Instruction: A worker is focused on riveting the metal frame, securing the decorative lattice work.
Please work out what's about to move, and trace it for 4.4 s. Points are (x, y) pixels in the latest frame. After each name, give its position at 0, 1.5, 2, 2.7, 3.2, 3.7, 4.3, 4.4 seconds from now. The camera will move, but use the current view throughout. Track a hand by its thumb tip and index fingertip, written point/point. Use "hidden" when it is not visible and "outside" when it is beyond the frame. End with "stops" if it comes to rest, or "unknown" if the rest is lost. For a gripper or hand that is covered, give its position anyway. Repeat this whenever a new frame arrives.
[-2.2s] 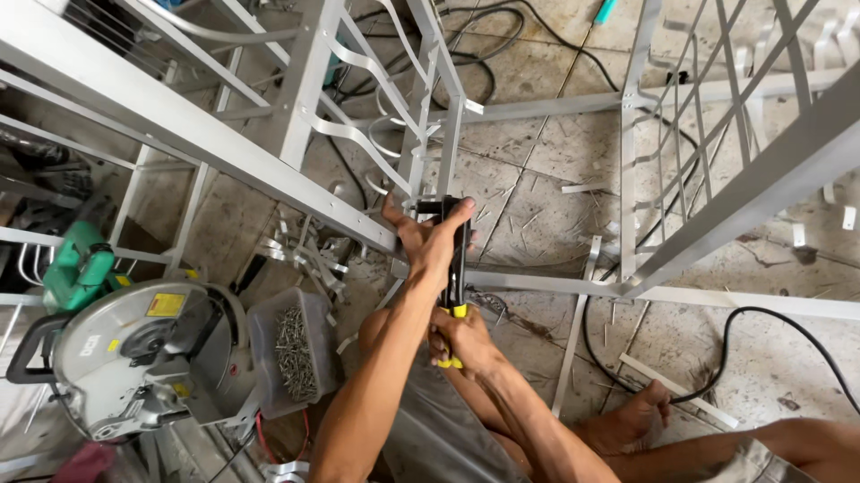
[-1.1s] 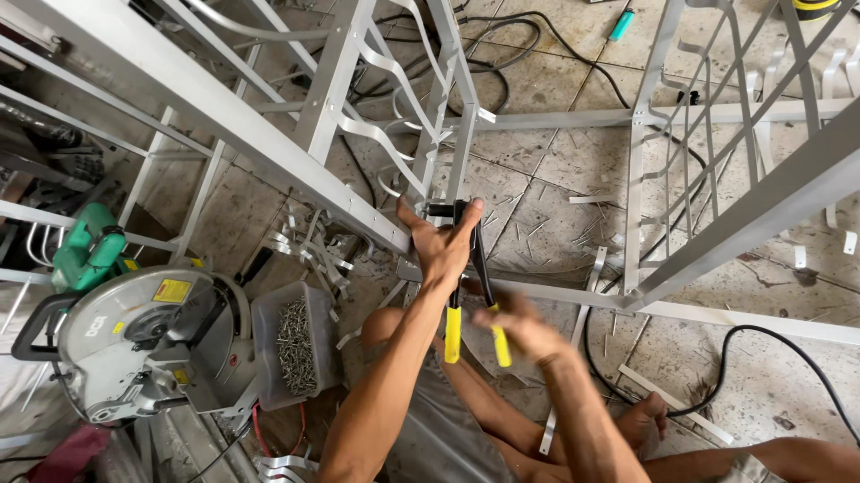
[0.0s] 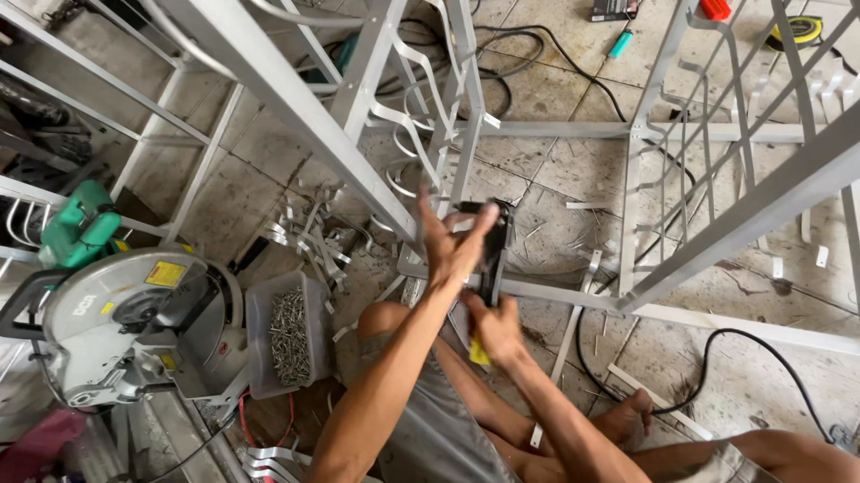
black hand riveter with yellow grips: (490, 268) (676, 369) stops
bent aluminium strip: (566, 346) (566, 346) (555, 362) (491, 436) (448, 320) (437, 240) (457, 211) (459, 201)
right hand: (463, 300)/(465, 318) (536, 333)/(529, 313) (536, 341)/(525, 332) (497, 454)/(485, 437) (449, 325)/(454, 290) (416, 291)/(440, 254) (451, 244)/(463, 206) (445, 251)/(463, 209)

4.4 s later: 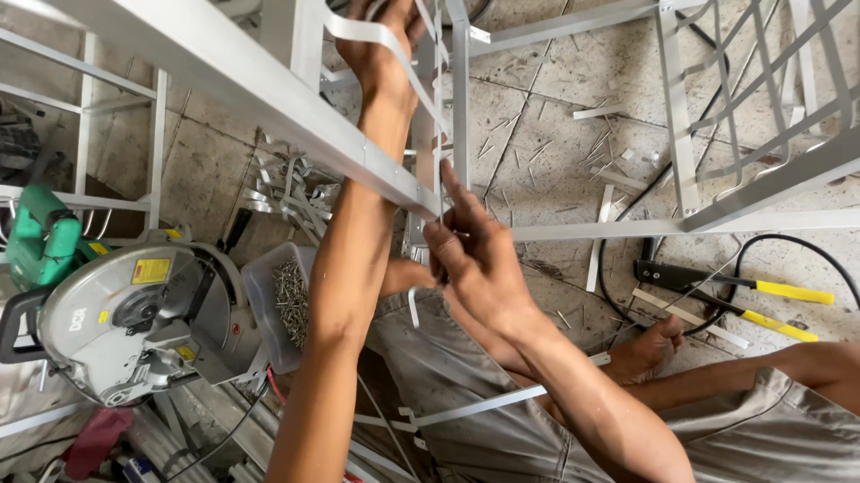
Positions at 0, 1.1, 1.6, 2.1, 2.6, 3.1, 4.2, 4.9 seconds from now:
bent aluminium strip: (438, 154) hidden (422, 144) stops
bent aluminium strip: (511, 397) (511, 397) (532, 443) (682, 278) (427, 231) (423, 180) (420, 68) (428, 95)
right hand: (430, 228)/(444, 165) (488, 339)/(482, 323) (547, 441)/(544, 442) (682, 359)/(691, 308) (444, 287)/(444, 227) (426, 245)/(430, 180) (418, 132)/(421, 96) (513, 346)/(497, 315)

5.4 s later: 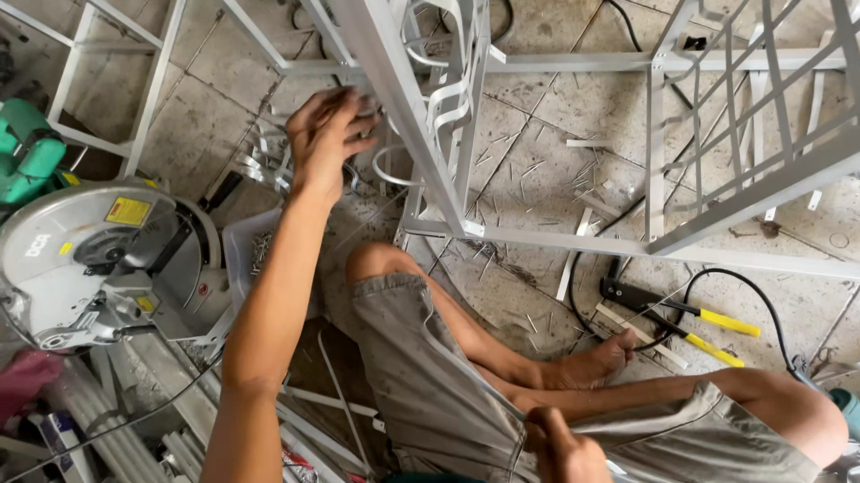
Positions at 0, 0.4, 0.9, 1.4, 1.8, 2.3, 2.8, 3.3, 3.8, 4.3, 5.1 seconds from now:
black hand riveter with yellow grips: (666, 309) (666, 309) (666, 309) (666, 309) (666, 309) (666, 309) (666, 309) (635, 302) (636, 302) (674, 346) (655, 301)
bent aluminium strip: (517, 413) (506, 249) (419, 140) (461, 101) (468, 52) (471, 18) (438, 24) hidden hidden hidden hidden
small blind rivet: hidden hidden hidden hidden hidden hidden hidden hidden hidden (298, 287) (414, 302)
left hand: (358, 97)/(357, 86) (356, 91)/(349, 57) outside outside outside outside outside (284, 288)/(283, 281) (273, 292)/(275, 295) (298, 290)/(295, 281) (417, 309)/(420, 295)
right hand: (529, 429)/(532, 421) (511, 311)/(525, 254) (406, 224)/(424, 174) (451, 163)/(460, 113) (435, 143)/(460, 85) (430, 118)/(442, 72) (486, 129)/(509, 138) (645, 321)/(649, 314) (628, 317)/(634, 308) (668, 349)/(661, 323) (703, 374)/(712, 359)

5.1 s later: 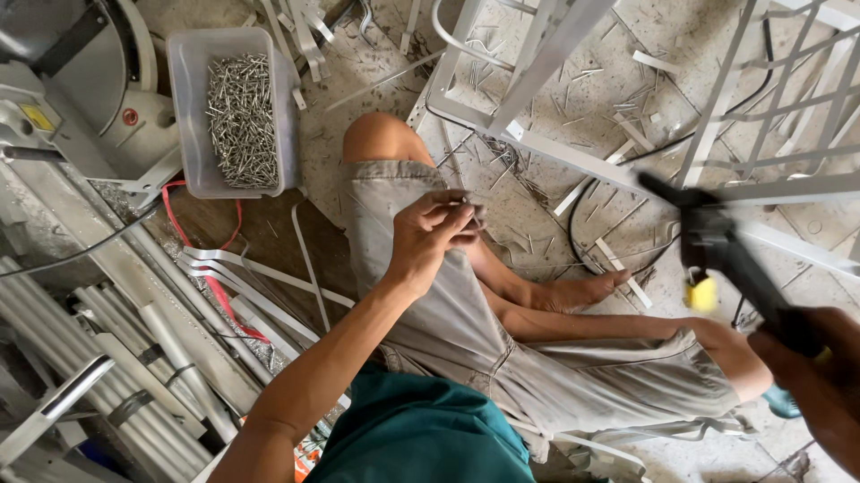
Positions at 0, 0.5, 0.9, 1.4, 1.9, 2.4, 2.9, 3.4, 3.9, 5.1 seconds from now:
black hand riveter with yellow grips: (732, 262) (633, 298) (632, 300) (625, 280) (771, 106) (725, 107) (661, 144) (667, 158) (622, 191) (624, 187)
small blind rivet: (464, 204) (624, 215) (620, 222) (641, 213) (676, 6) (622, 29) (575, 80) hidden hidden hidden
left hand: (469, 214)/(469, 197) (617, 194)/(609, 182) (619, 207)/(612, 198) (634, 212)/(633, 205) (627, 33)/outside (595, 66)/(598, 7) (560, 109)/(561, 66) (675, 155)/(652, 133) (656, 148)/(550, 91) (638, 147)/(498, 49)
right hand: (760, 341)/(767, 327) (612, 305)/(613, 326) (606, 313)/(605, 334) (610, 324)/(595, 257) (706, 132)/(712, 111) (670, 133)/(668, 114) (614, 160)/(608, 137) (594, 186)/(673, 114) (494, 238)/(493, 232) (557, 292)/(533, 265)

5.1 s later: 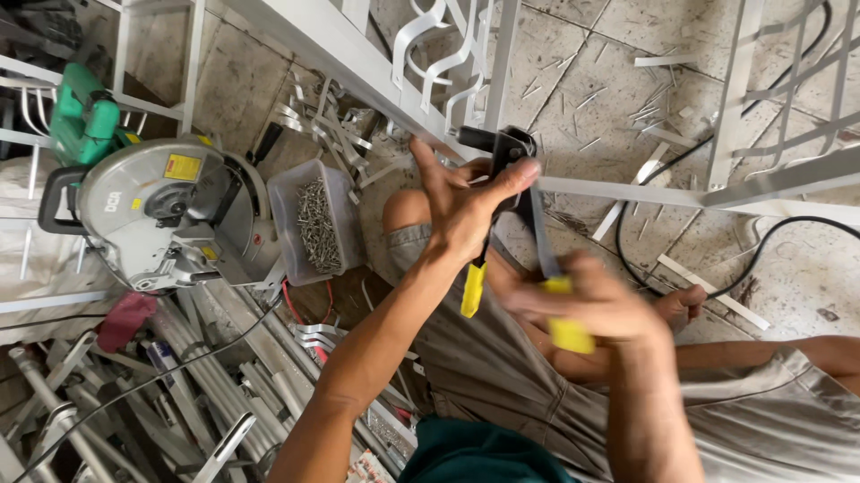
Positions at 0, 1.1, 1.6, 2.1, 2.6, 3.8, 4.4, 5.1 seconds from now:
black hand riveter with yellow grips: (511, 208) (514, 214) (509, 211) (638, 241) (766, 305) (573, 315) (594, 322) (563, 333)
small blind rivet: hidden hidden hidden hidden hidden (495, 237) (542, 254) (514, 270)
left hand: (527, 170)/(413, 130) (526, 159)/(423, 147) (498, 139)/(505, 148) (447, 187)/(393, 135) (317, 250)/(314, 244) (501, 248)/(507, 241) (532, 247)/(537, 239) (507, 266)/(522, 248)
right hand: (525, 315)/(504, 293) (499, 292)/(494, 275) (474, 266)/(479, 284) (703, 298)/(729, 310) (698, 338)/(723, 306) (552, 331)/(562, 344) (579, 334)/(582, 359) (539, 369)/(555, 324)

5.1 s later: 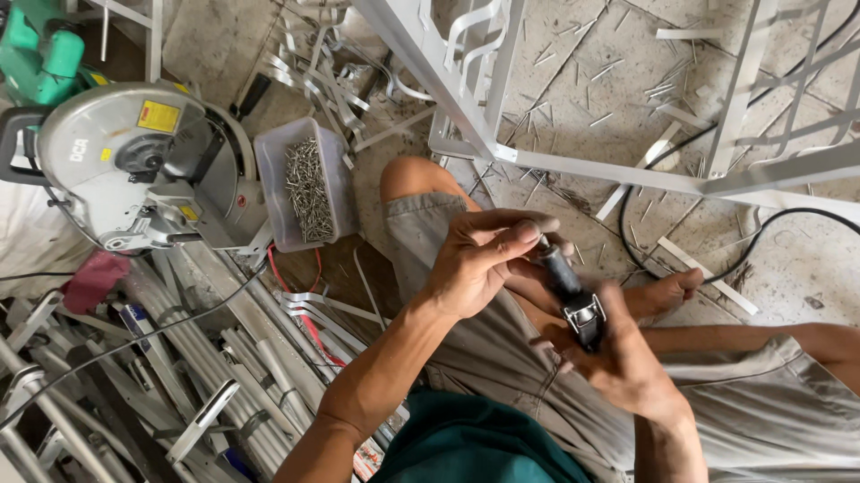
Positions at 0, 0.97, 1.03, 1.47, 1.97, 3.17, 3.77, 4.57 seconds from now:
black hand riveter with yellow grips: (578, 306) (561, 131) (561, 131) (538, 122) (526, 161) (524, 166) (524, 166) (693, 297)
small blind rivet: (542, 239) (462, 72) (462, 73) (450, 61) hidden hidden hidden hidden
left hand: (534, 234)/(551, 215) (458, 86)/(432, 52) (459, 87)/(434, 50) (464, 124)/(417, 74) (555, 128)/(408, 57) (557, 99)/(473, 80) (474, 92)/(495, 65) (308, 192)/(298, 196)
right hand: (550, 342)/(570, 297) (530, 146)/(545, 128) (530, 147)/(543, 127) (500, 147)/(519, 123) (494, 258)/(505, 199) (499, 245)/(506, 222) (468, 256)/(491, 224) (755, 330)/(773, 318)

